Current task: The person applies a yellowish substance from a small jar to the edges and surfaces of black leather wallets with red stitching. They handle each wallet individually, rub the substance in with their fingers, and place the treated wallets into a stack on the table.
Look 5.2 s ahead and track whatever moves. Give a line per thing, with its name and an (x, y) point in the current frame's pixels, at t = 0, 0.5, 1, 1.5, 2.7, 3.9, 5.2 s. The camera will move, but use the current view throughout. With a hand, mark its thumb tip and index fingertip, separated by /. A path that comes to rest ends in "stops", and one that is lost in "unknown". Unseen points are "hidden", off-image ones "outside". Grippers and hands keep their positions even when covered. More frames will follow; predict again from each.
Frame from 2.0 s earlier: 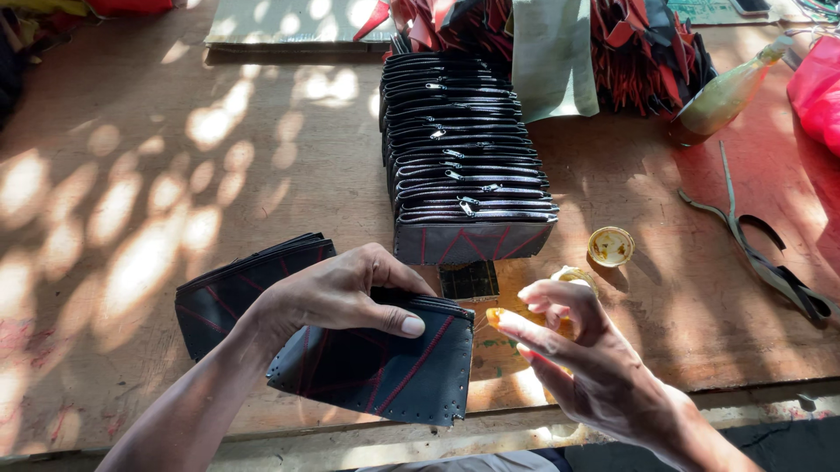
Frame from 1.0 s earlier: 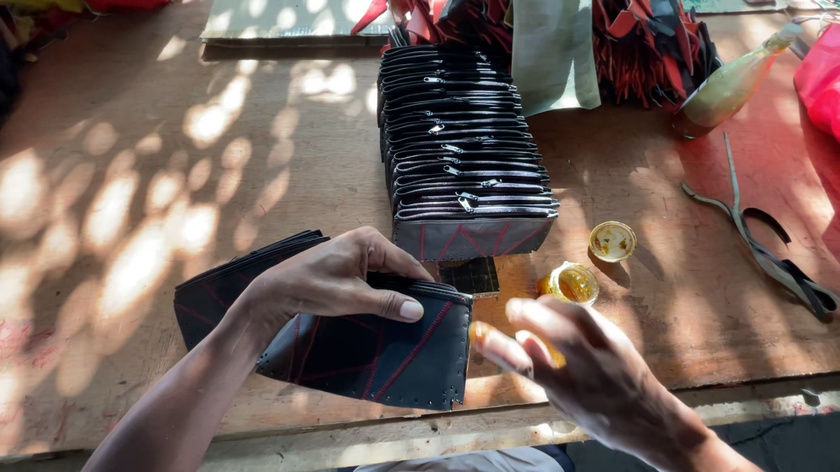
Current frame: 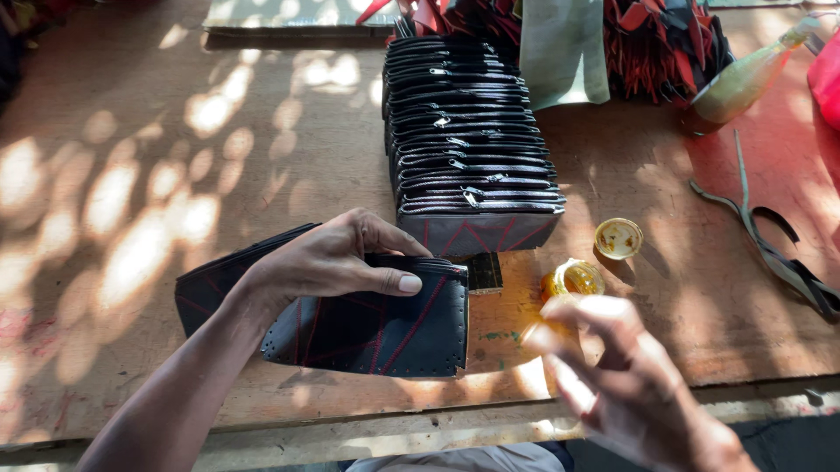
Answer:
bunch of black leather wallet panels with red stitching: (367, 319) (381, 321) (381, 329) (373, 315) (394, 319) (404, 316) (400, 289)
left hand: (414, 289)/(436, 269) (437, 299)/(449, 280) (437, 302)/(456, 280) (428, 286)/(445, 269) (432, 379)/(442, 362) (463, 373)/(453, 381) (459, 343)/(450, 347)
right hand: (557, 363)/(541, 328) (602, 321)/(605, 282) (518, 389)/(489, 307) (517, 402)/(480, 351) (599, 345)/(597, 295) (558, 469)/(547, 366) (518, 427)/(502, 383)

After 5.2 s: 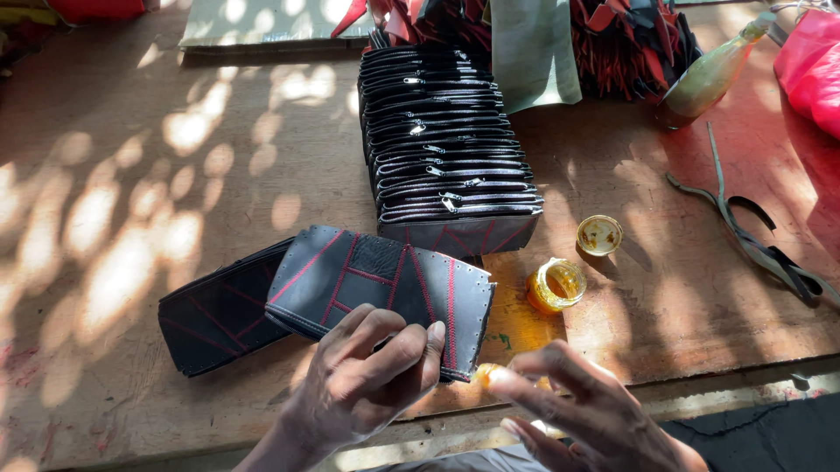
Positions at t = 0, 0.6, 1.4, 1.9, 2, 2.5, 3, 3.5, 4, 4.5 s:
bunch of black leather wallet panels with red stitching: (381, 296) (377, 297) (385, 373) (397, 370) (400, 371) stops
left hand: (442, 347)/(432, 351) (358, 311)/(343, 283) (381, 375)/(388, 314) (382, 389)/(411, 333) (382, 393)/(413, 340) (387, 393)/(422, 336) (386, 388)/(423, 333) (392, 384)/(421, 328) (395, 391)/(427, 325) (395, 383)/(425, 319)
right hand: (508, 428)/(489, 384) (567, 338)/(565, 270) (592, 348)/(580, 294) (610, 371)/(667, 309) (515, 424)/(550, 313) (469, 427)/(454, 289) (453, 438)/(440, 366) (461, 377)/(451, 317) (460, 355)/(463, 270) (454, 403)/(453, 282)

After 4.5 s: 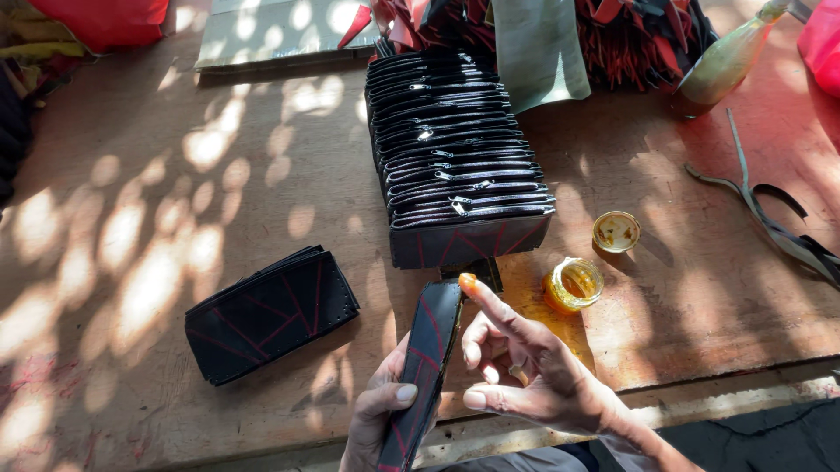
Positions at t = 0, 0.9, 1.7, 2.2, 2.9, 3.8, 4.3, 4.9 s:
bunch of black leather wallet panels with red stitching: (423, 375) (419, 359) (409, 365) (413, 360) (420, 352) (421, 339) (403, 321) (405, 321)
left hand: (413, 388)/(441, 323) (411, 359)/(432, 320) (396, 368)/(418, 321) (406, 403)/(413, 333) (422, 395)/(432, 338) (420, 379)/(430, 330) (406, 358)/(413, 314) (406, 357)/(412, 316)
right hand: (472, 407)/(467, 285) (475, 405)/(457, 376) (499, 425)/(463, 379) (572, 332)/(558, 281) (608, 339)/(600, 285) outside/(454, 331) (474, 436)/(448, 395) (481, 387)/(474, 345)

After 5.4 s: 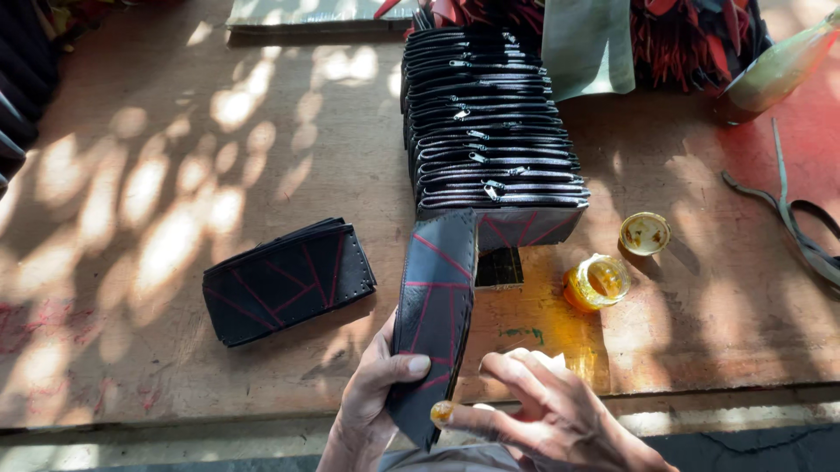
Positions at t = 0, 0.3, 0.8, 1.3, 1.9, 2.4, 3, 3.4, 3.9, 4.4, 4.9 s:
bunch of black leather wallet panels with red stitching: (434, 325) (438, 344) (438, 351) (435, 349) (434, 337) (431, 327) (432, 312) (432, 297) (437, 286) (432, 276) (433, 274)
left hand: (423, 363)/(436, 309) (423, 385)/(434, 308) (410, 396)/(399, 301) (413, 397)/(408, 297) (418, 389)/(408, 292) (419, 371)/(409, 275) (417, 356)/(408, 267) (422, 341)/(407, 253) (426, 326)/(414, 246) (426, 316)/(414, 239) (426, 313)/(412, 235)
right hand: (484, 393)/(482, 342) (535, 343)/(498, 300) (551, 328)/(542, 268) (542, 372)/(537, 288) (538, 389)/(518, 330) (531, 403)/(502, 366) (529, 410)/(497, 379) (527, 404)/(489, 367) (545, 373)/(504, 350) (534, 390)/(496, 369) (528, 408)/(495, 363)

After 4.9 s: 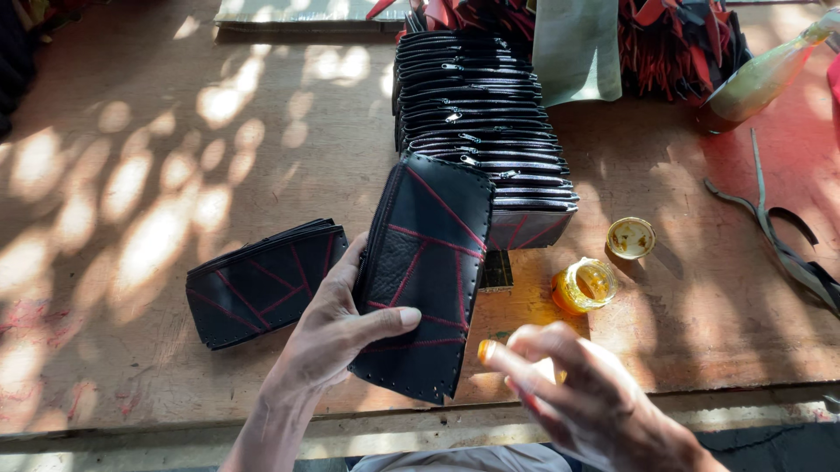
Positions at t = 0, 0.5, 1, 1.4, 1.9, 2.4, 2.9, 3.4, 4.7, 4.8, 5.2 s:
bunch of black leather wallet panels with red stitching: (424, 277) (429, 285) (426, 269) (377, 253) (413, 371) (424, 372) (427, 381) (416, 378) (406, 346) (403, 340) (406, 330)
left hand: (417, 315)/(403, 238) (420, 328)/(406, 246) (419, 310)/(402, 231) (365, 281)/(362, 228) (420, 387)/(411, 357) (421, 412)/(420, 385) (410, 423)/(410, 406) (408, 420)/(405, 402) (406, 382)/(407, 355) (407, 370)/(408, 343) (412, 355)/(413, 323)
right hand: (515, 409)/(484, 365) (509, 369)/(486, 310) (511, 391)/(479, 338) (569, 375)/(556, 322) (585, 330)/(575, 282) (678, 350)/(728, 293) (551, 437)/(528, 311) (557, 461)/(526, 367) (497, 427)/(497, 330) (503, 438)/(494, 351) (499, 427)/(491, 354)

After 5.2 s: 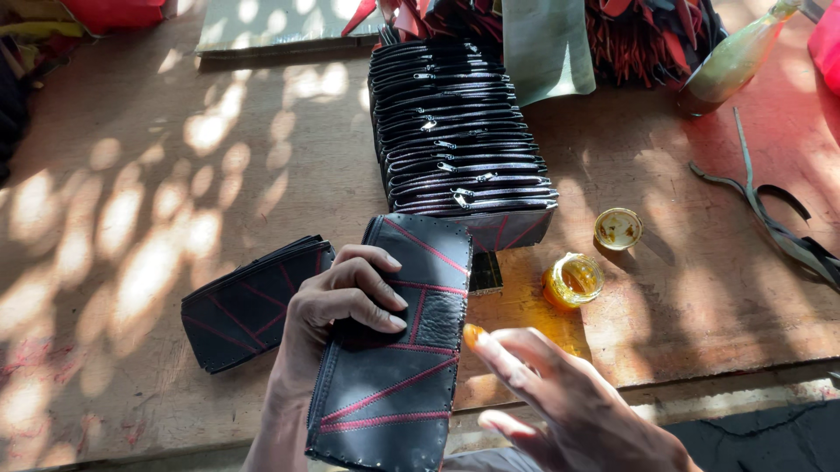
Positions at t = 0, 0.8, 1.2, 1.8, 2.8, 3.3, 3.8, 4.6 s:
bunch of black leather wallet panels with red stitching: (394, 338) (394, 314) (389, 296) (373, 312) (372, 304) (386, 312) (388, 312) (389, 301)
left hand: (402, 363)/(400, 331) (408, 339)/(401, 307) (402, 322)/(393, 292) (392, 324)/(378, 301) (388, 342)/(392, 307) (393, 343)/(400, 307) (397, 341)/(405, 315) (400, 321)/(406, 306)
right hand: (498, 429)/(484, 355) (500, 406)/(476, 364) (487, 435)/(465, 402) (499, 426)/(474, 397) (599, 344)/(600, 301) (544, 406)/(564, 304) (484, 378)/(469, 316) (513, 366)/(454, 328)

